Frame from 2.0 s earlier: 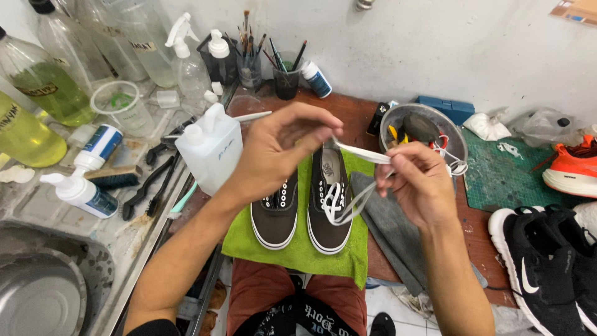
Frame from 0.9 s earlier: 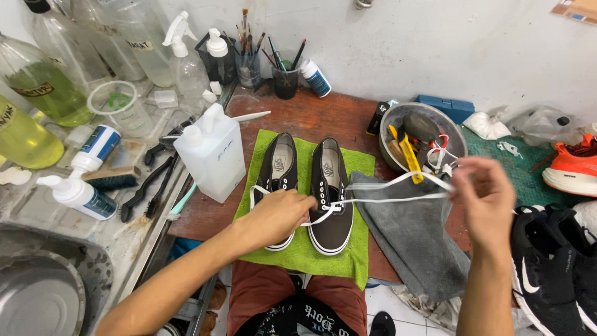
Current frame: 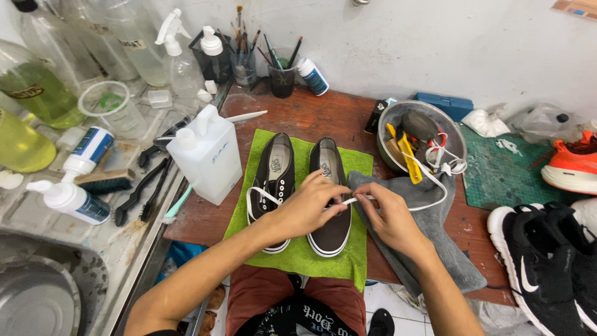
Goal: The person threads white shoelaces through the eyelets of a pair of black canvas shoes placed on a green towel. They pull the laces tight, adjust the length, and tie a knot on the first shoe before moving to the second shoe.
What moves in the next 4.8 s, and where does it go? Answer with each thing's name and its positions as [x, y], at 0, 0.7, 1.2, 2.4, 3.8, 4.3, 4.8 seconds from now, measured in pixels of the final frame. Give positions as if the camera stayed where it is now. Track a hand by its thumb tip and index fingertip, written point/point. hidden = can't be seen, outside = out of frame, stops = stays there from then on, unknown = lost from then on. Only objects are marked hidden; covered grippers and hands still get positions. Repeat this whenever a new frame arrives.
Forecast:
white flat shoelace: [349, 201] [361, 196] [364, 229] [355, 200] [372, 196] [345, 196] [364, 182]
left hand: [343, 209]/[348, 194] [357, 203]/[365, 186] [350, 231]/[367, 198] [350, 200]/[354, 190] [364, 206]/[370, 203] [440, 16]/outside outside
right hand: [356, 200]/[351, 194] [357, 209]/[357, 193] [416, 173]/[410, 169] [397, 198]/[395, 195] [388, 110]/[388, 111] [371, 137]/[363, 91] [380, 130]/[361, 132]

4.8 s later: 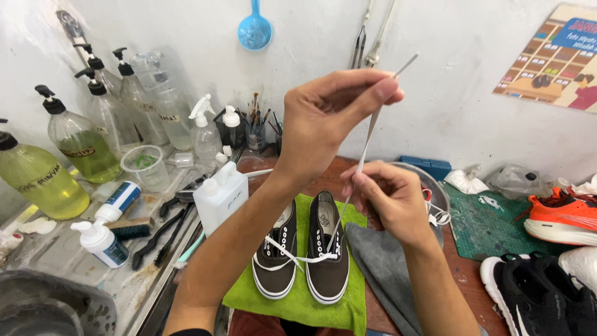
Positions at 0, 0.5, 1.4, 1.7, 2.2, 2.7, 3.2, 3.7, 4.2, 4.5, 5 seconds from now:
white flat shoelace: [343, 207] [342, 230] [330, 249] [348, 248] [373, 283] [352, 257] [340, 251] [340, 254] [329, 251] [337, 253] [324, 239]
left hand: [389, 94]/[392, 77] [361, 161]/[366, 146] [316, 236]/[323, 228] [339, 255]/[339, 247] [364, 281]/[366, 280] [362, 249]/[369, 237] [333, 247]/[330, 245] [330, 249]/[331, 247] [314, 222]/[315, 230] [330, 255]/[328, 247] [266, 170]/[268, 173]
right hand: [356, 176]/[344, 178] [368, 204]/[364, 200] [347, 253]/[347, 250] [373, 246]/[368, 241] [468, 230]/[455, 219] [373, 251]/[371, 244] [349, 253]/[347, 249] [343, 256]/[343, 252] [342, 251]/[340, 247] stops

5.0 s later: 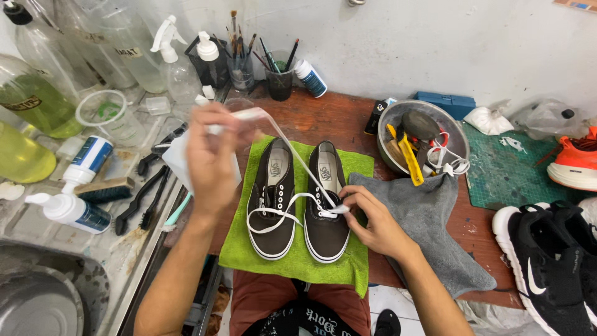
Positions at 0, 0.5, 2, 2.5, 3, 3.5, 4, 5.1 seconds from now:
left hand: [246, 129]/[249, 131] [311, 222]/[313, 213] [323, 234]/[315, 218] [317, 230]/[315, 224] [288, 183]/[294, 204] [318, 202]/[328, 168] [316, 200]/[332, 195] [301, 188]/[308, 179]
right hand: [344, 213]/[344, 210] [342, 215]/[342, 215] [331, 198]/[330, 199] [375, 176]/[372, 168] [361, 216]/[349, 191] [336, 208]/[333, 215] [343, 211]/[334, 214] [336, 231]/[331, 225]

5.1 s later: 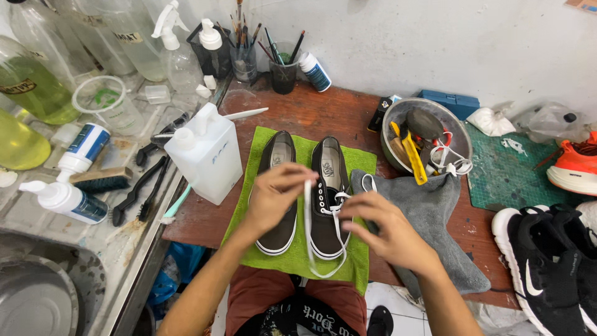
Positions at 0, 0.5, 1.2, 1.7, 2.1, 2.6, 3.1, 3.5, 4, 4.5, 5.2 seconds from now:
white flat shoelace: [333, 213] [328, 216] [332, 218] [334, 207] [332, 208] [330, 213] [337, 204] [342, 203] [343, 203] [342, 200] [366, 205]
left hand: [308, 184]/[316, 175] [310, 209]/[319, 203] [319, 212]/[318, 211] [316, 216]/[316, 213] [317, 210]/[321, 207] [322, 216]/[324, 211] [331, 219]/[319, 213] [332, 209]/[325, 206] [332, 214]/[327, 206] [336, 219]/[327, 201] [349, 212]/[348, 204]
right hand: [343, 230]/[338, 222] [330, 207]/[326, 204] [331, 209]/[332, 206] [439, 147]/[438, 149] [351, 201]/[345, 192] [336, 204]/[339, 204] [356, 195]/[359, 200] [371, 192]/[373, 202] [367, 189]/[371, 203] [400, 177]/[403, 199] [446, 176]/[440, 186]

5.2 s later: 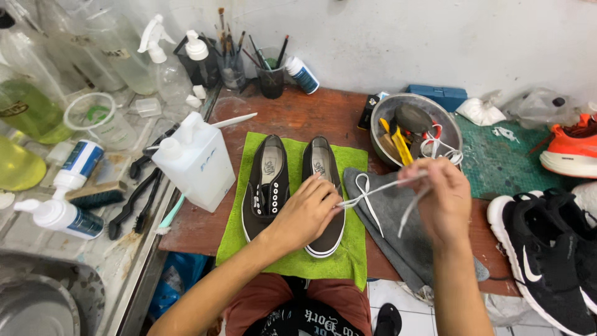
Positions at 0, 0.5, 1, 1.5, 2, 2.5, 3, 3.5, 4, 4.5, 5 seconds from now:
white flat shoelace: [354, 200] [328, 205] [334, 203] [335, 198] [351, 221] [340, 217] [335, 213] [331, 209] [329, 211] [319, 198] [327, 202]
left hand: [339, 207]/[337, 200] [326, 213]/[323, 200] [323, 207]/[317, 204] [337, 204]/[332, 203] [335, 244]/[334, 243] [345, 202]/[352, 192] [333, 196]/[337, 191] [322, 196]/[321, 193] [322, 199]/[322, 198] [251, 128]/[255, 123] [321, 199]/[319, 186]
right hand: [429, 165]/[424, 176] [340, 214]/[344, 208] [375, 208]/[375, 201] [343, 209]/[335, 190] [411, 151]/[410, 147] [352, 203]/[348, 201] [342, 195]/[340, 192] [339, 201]/[336, 198] [328, 202]/[327, 191] [334, 200]/[334, 196] [333, 202]/[332, 196]

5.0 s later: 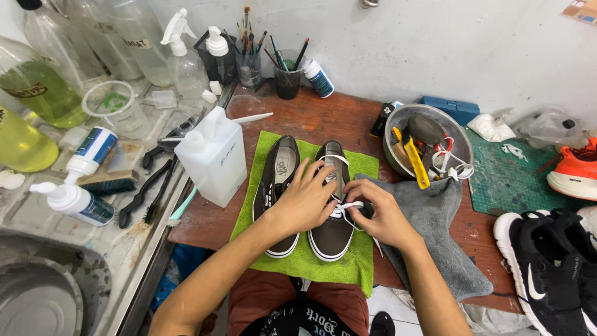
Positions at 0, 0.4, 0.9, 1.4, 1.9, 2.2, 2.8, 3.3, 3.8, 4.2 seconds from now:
white flat shoelace: [341, 207] [338, 209] [336, 203] [339, 184] [342, 202] [336, 202] [337, 208] stops
left hand: [335, 203]/[333, 190] [339, 192]/[332, 183] [324, 154]/[328, 150] [337, 215]/[343, 209] [324, 217]/[334, 213] [293, 198]/[306, 189] [317, 212]/[336, 200] [318, 201]/[329, 199] [310, 180]/[321, 174] [297, 166]/[309, 156]
right hand: [348, 208]/[348, 202] [349, 210]/[349, 204] [346, 206]/[344, 199] [352, 188]/[351, 185] [411, 185]/[420, 180] [418, 181]/[440, 169] [344, 198]/[345, 199] [335, 210]/[334, 201] [355, 227]/[350, 229] [366, 251]/[363, 255]

